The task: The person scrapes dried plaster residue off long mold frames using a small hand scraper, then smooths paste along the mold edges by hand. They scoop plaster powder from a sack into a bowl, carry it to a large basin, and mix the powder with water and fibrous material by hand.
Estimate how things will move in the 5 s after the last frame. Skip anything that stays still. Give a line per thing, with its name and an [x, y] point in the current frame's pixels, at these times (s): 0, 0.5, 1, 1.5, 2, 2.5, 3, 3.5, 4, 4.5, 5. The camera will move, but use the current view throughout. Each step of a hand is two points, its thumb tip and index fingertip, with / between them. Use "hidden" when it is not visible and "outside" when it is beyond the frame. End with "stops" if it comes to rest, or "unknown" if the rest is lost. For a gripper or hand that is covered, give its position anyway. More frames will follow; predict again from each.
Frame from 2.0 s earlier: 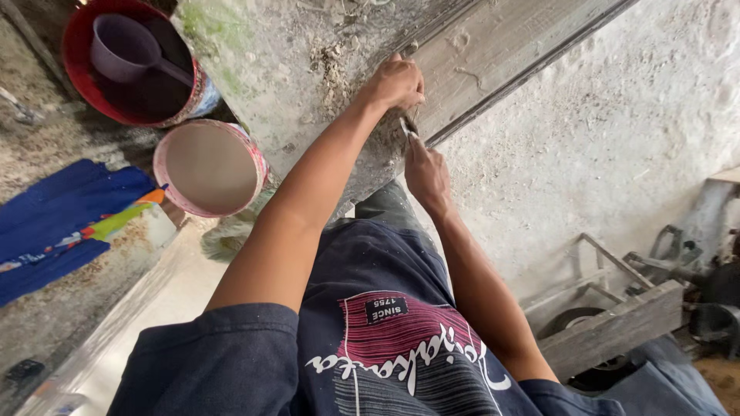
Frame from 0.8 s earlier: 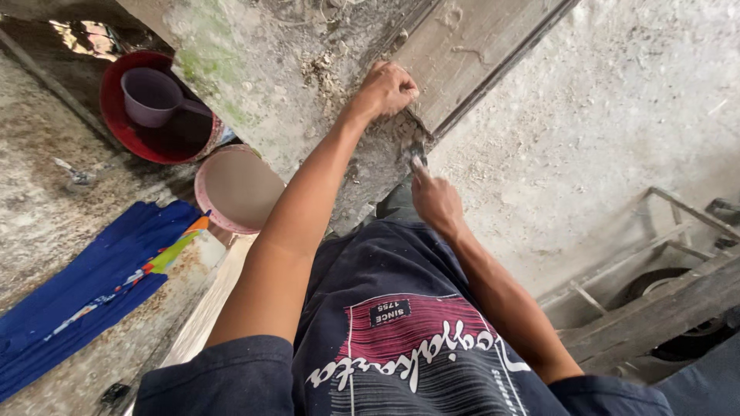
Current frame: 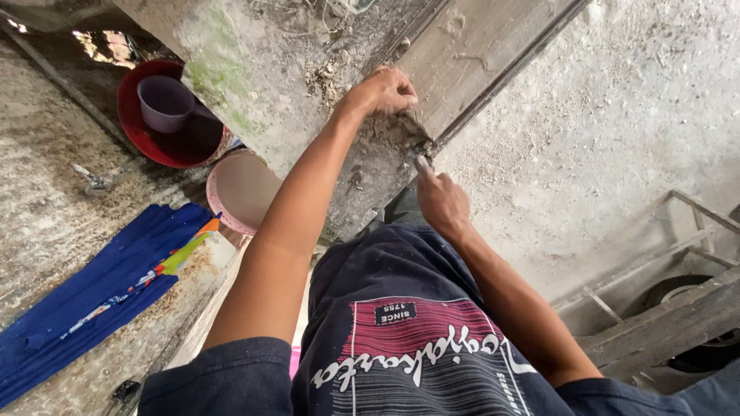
small metal hand scraper: [424, 159] [415, 142] [421, 144] [411, 113] [398, 123] [409, 98] [401, 94] [407, 104] [418, 128] [375, 79] [370, 109]
left hand: [420, 104]/[419, 100] [389, 77]/[396, 69] [381, 114]/[366, 82] [377, 108]/[375, 69] [386, 119]/[377, 74] [369, 120]/[364, 86] [376, 109]/[359, 74] [366, 115]/[356, 74] [376, 95]/[376, 66] [345, 76]/[332, 44] [354, 63]/[342, 20]
right hand: [417, 174]/[415, 157] [413, 162]/[422, 144] [416, 166]/[427, 143] [393, 111]/[412, 97] [398, 152]/[407, 126] [386, 109]/[394, 93] [389, 104]/[409, 92] [397, 113]/[405, 93] [420, 156]/[424, 130] [384, 102]/[384, 97] [378, 130]/[378, 109]

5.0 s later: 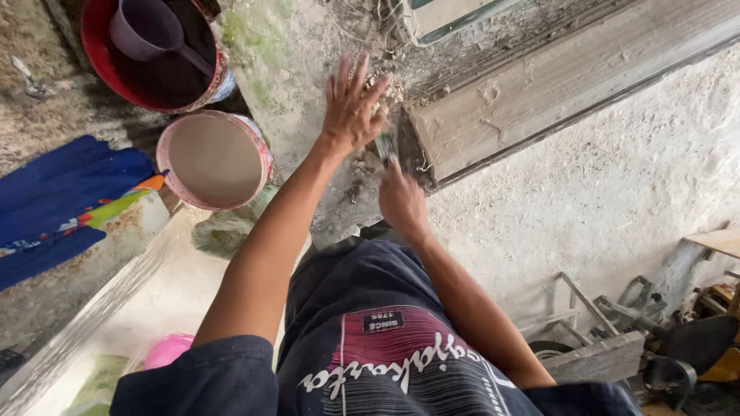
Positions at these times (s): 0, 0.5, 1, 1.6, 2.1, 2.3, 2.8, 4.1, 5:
small metal hand scraper: [387, 154] [401, 185] [412, 212] [409, 201] [404, 202] [331, 217] [341, 178] [375, 193] [448, 175]
pile of dried plaster scraps: [384, 90] [384, 90] [369, 150] [355, 151] [360, 149] [349, 146] [349, 146] [349, 146] [354, 167]
left hand: [388, 110]/[393, 71] [397, 104]/[406, 83] [383, 162]/[389, 145] [360, 133]/[366, 116] [360, 150]/[365, 123] [250, 146]/[243, 127] [266, 176]/[292, 164] [245, 239]/[214, 230] [351, 189]/[362, 156]
right hand: [389, 175]/[394, 156] [407, 205]/[407, 198] [422, 240]/[422, 220] [407, 216]/[407, 196] [416, 227]/[415, 206] [347, 225]/[339, 210] [356, 190]/[356, 174] [396, 213]/[386, 200] [457, 200]/[459, 178]

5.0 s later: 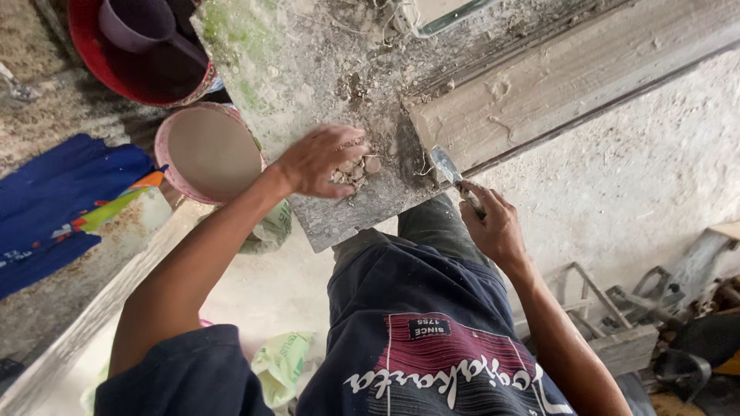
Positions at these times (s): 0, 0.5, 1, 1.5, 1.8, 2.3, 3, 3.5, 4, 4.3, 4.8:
small metal hand scraper: [454, 177] [447, 185] [425, 171] [407, 154] [302, 179] [360, 83] [380, 162] [446, 179] [497, 164] [573, 124] [648, 103]
pile of dried plaster scraps: [354, 168] [363, 167] [330, 177] [245, 233] hidden hidden hidden hidden hidden hidden hidden
left hand: [351, 190]/[363, 155] [380, 188]/[386, 167] [347, 168]/[341, 157] [266, 211]/[251, 210] [278, 181]/[285, 179] [314, 143]/[306, 151] [342, 159]/[332, 164] [388, 195]/[373, 193] [362, 187]/[358, 176] [405, 155]/[401, 141] [537, 112]/[544, 60]
right hand: [463, 204]/[465, 180] [456, 214]/[459, 193] [436, 198]/[436, 176] [419, 177]/[417, 157] [330, 186]/[326, 180] [371, 103]/[367, 85] [390, 198]/[401, 178] [457, 174]/[449, 172] [528, 131]/[510, 140] [623, 90]/[586, 97] [699, 60]/[660, 73]

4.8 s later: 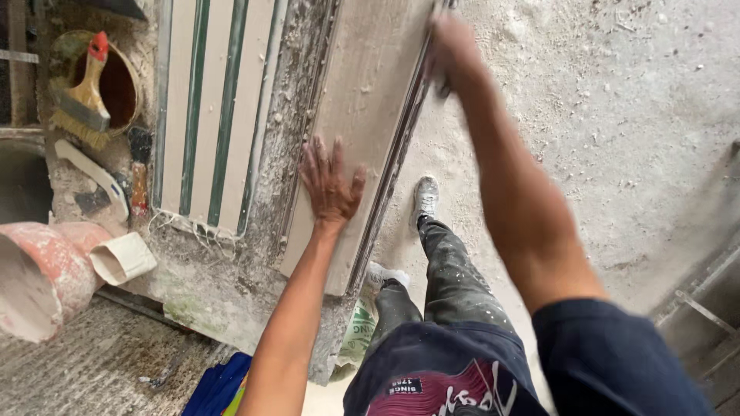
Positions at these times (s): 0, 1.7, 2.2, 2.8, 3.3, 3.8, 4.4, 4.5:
small metal hand scraper: [439, 64] outside outside outside outside outside outside outside
left hand: [362, 163]/[332, 127] [399, 46]/[373, 8] outside outside outside outside outside outside
right hand: [426, 3]/[416, 39] outside outside outside outside outside outside outside

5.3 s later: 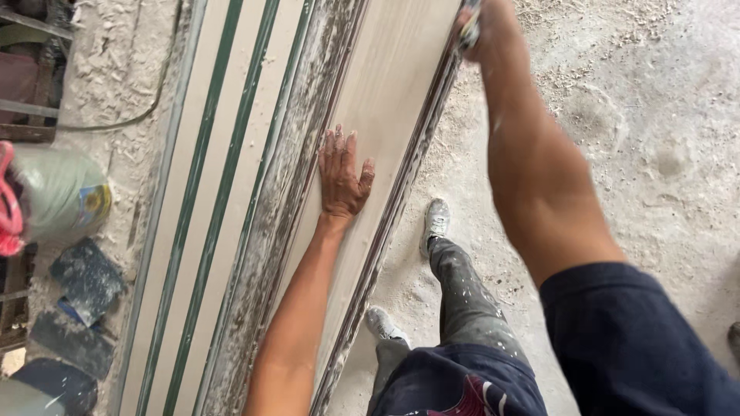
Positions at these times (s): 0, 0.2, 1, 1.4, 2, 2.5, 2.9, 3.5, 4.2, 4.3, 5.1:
small metal hand scraper: [469, 25] [455, 51] [399, 206] [395, 204] [379, 243] outside outside outside outside outside outside
left hand: [376, 155]/[354, 121] [375, 156]/[353, 129] [340, 247]/[322, 221] [340, 252]/[323, 224] [325, 234]/[320, 229] outside outside outside outside outside outside
right hand: outside [475, 25]/[451, 38] [415, 173]/[392, 195] [410, 172]/[389, 181] [373, 242]/[368, 232] outside outside outside outside outside outside

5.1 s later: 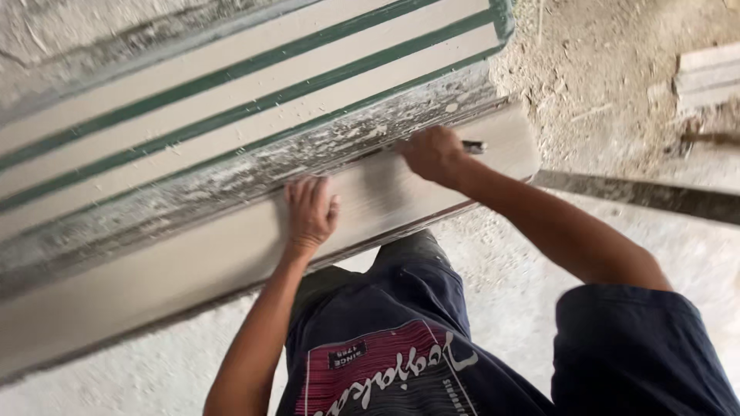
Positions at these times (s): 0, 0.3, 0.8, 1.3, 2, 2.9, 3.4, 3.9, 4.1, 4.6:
small metal hand scraper: [434, 146] [540, 118] [500, 99] [581, 57] [355, 147] [503, 87] [262, 167] [389, 117] [218, 186] [460, 81]
left hand: [335, 196]/[325, 177] [325, 192]/[311, 175] [311, 186]/[296, 169] [303, 186]/[288, 175] [257, 205]/[220, 214] [241, 215]/[186, 246] [262, 207]/[189, 229] [268, 203]/[197, 228] [262, 202]/[192, 226] [269, 204]/[205, 226]
right hand: [409, 156]/[404, 147] [523, 127]/[514, 113] [485, 109]/[483, 102] [560, 74]/[582, 65] [346, 160]/[339, 156] [505, 99]/[497, 93] [271, 170]/[269, 163] [397, 122]/[381, 119] [213, 199]/[198, 193] [459, 83]/[442, 83]

